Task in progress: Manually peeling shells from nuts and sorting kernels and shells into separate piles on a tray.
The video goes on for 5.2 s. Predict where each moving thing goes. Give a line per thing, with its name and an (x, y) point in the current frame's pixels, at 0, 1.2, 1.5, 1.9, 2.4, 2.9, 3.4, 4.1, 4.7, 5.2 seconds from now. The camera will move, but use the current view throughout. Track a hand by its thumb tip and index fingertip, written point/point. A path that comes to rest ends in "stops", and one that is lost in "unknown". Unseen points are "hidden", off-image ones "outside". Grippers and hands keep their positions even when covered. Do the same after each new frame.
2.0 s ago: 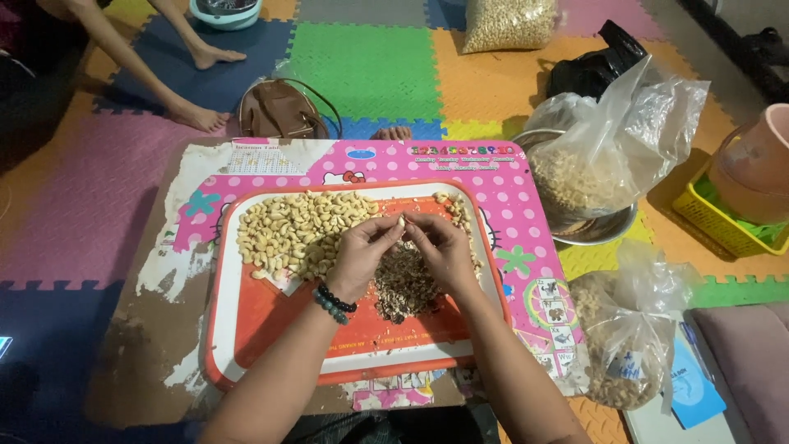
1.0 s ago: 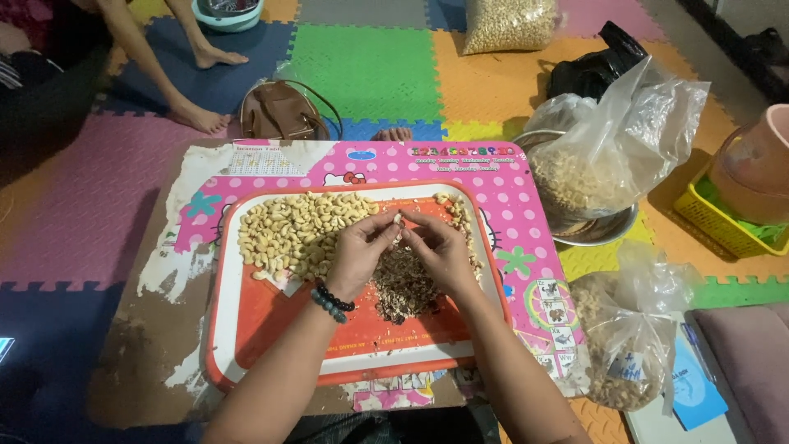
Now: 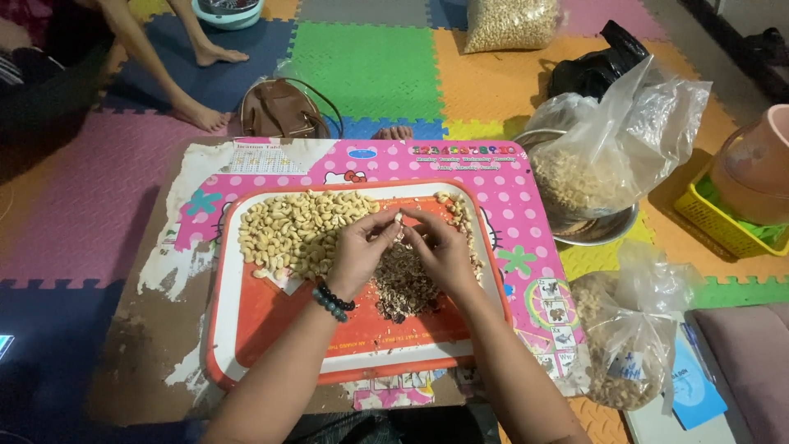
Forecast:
left hand: (399, 226)/(397, 212) (397, 223)/(395, 210) (398, 225)/(397, 211) (400, 223)/(398, 215) (403, 224)/(400, 221) (401, 225)/(403, 224) (397, 225)/(395, 220) (392, 222)/(394, 217) (364, 219)/(363, 206) (387, 242)/(390, 234)
right hand: (405, 228)/(404, 209) (406, 231)/(407, 207) (406, 231)/(406, 207) (406, 229)/(406, 212) (414, 225)/(409, 216) (410, 230)/(407, 222) (419, 223)/(419, 204) (406, 233)/(400, 216) (465, 217)/(470, 190) (436, 237)/(432, 205)

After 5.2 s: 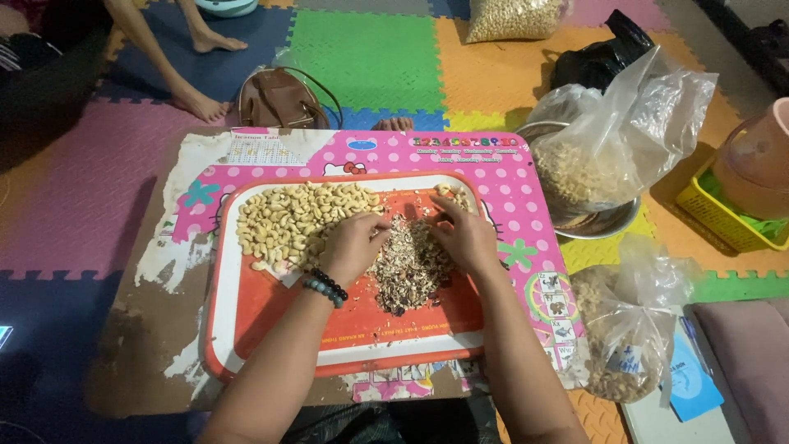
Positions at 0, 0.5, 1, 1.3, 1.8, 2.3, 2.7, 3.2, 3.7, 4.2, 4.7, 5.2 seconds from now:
left hand: (386, 236)/(389, 228) (396, 232)/(400, 223) (402, 223)/(402, 216) (391, 214)/(395, 209) (395, 218)/(394, 211) (394, 219)/(397, 215) (396, 222)/(398, 216) (395, 219)/(395, 210) (401, 220)/(400, 217) (397, 218)/(397, 211) stops
right hand: (435, 231)/(432, 199) (427, 238)/(420, 208) (413, 220)/(427, 186) (410, 223)/(406, 198) (407, 226)/(401, 203) (405, 225)/(404, 213) (407, 223)/(407, 215) (405, 226)/(403, 205) (410, 224)/(405, 214) (410, 223)/(407, 206) stops

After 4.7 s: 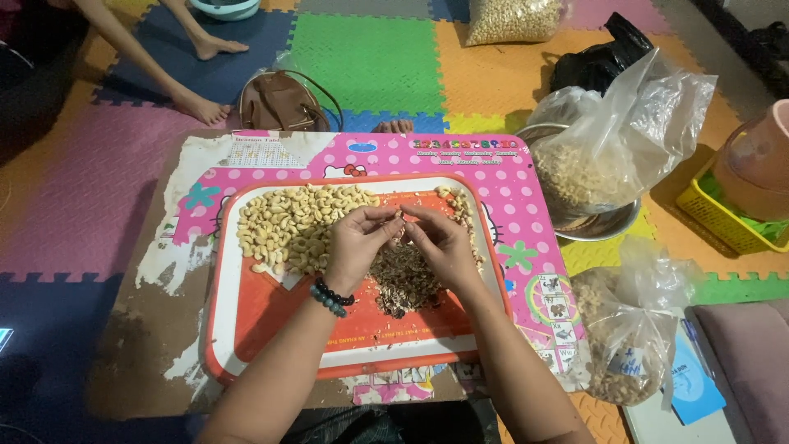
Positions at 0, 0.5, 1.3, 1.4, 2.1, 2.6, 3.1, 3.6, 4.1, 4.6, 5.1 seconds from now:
left hand: (401, 221)/(393, 213) (402, 224)/(392, 212) (396, 225)/(391, 220) (398, 226)/(394, 221) (378, 215)/(375, 209) (394, 227)/(395, 213) (406, 228)/(403, 221) (407, 229)/(406, 222) (397, 218)/(395, 211) (404, 221)/(400, 216) (397, 220)/(395, 217)
right hand: (406, 227)/(402, 208) (408, 223)/(404, 206) (406, 227)/(401, 212) (410, 224)/(405, 213) (449, 203)/(450, 183) (422, 227)/(422, 187) (410, 226)/(419, 192) (410, 226)/(424, 190) (409, 225)/(404, 205) (411, 219)/(405, 213) (406, 224)/(404, 212)

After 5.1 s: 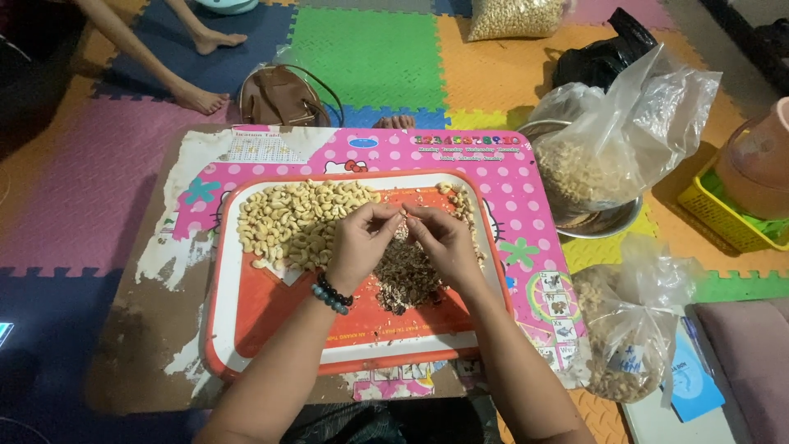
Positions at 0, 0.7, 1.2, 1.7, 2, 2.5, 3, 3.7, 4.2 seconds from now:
right hand: (407, 220)/(405, 209) (413, 219)/(411, 222) (416, 217)/(409, 204) (410, 218)/(405, 210) (421, 214)/(414, 209) (407, 222)/(426, 182) (413, 221)/(444, 175) (416, 224)/(438, 176) (417, 219)/(449, 169)

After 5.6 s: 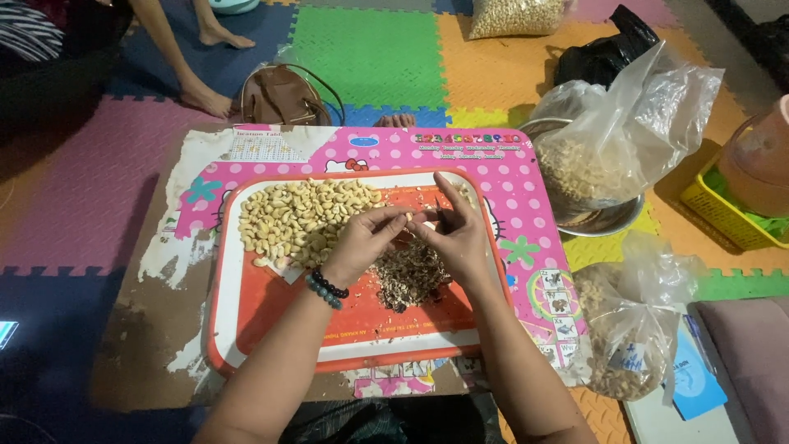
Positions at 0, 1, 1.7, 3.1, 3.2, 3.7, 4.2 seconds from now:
left hand: (405, 219)/(410, 211) (358, 212)/(364, 197) (399, 220)/(397, 206) (393, 209)/(397, 194) (393, 208)/(396, 196) stops
right hand: (406, 227)/(438, 174) (451, 191)/(444, 150) (399, 229)/(390, 174) (408, 221)/(404, 196) (408, 220)/(404, 200) (408, 220)/(405, 196) (414, 211)/(407, 201)

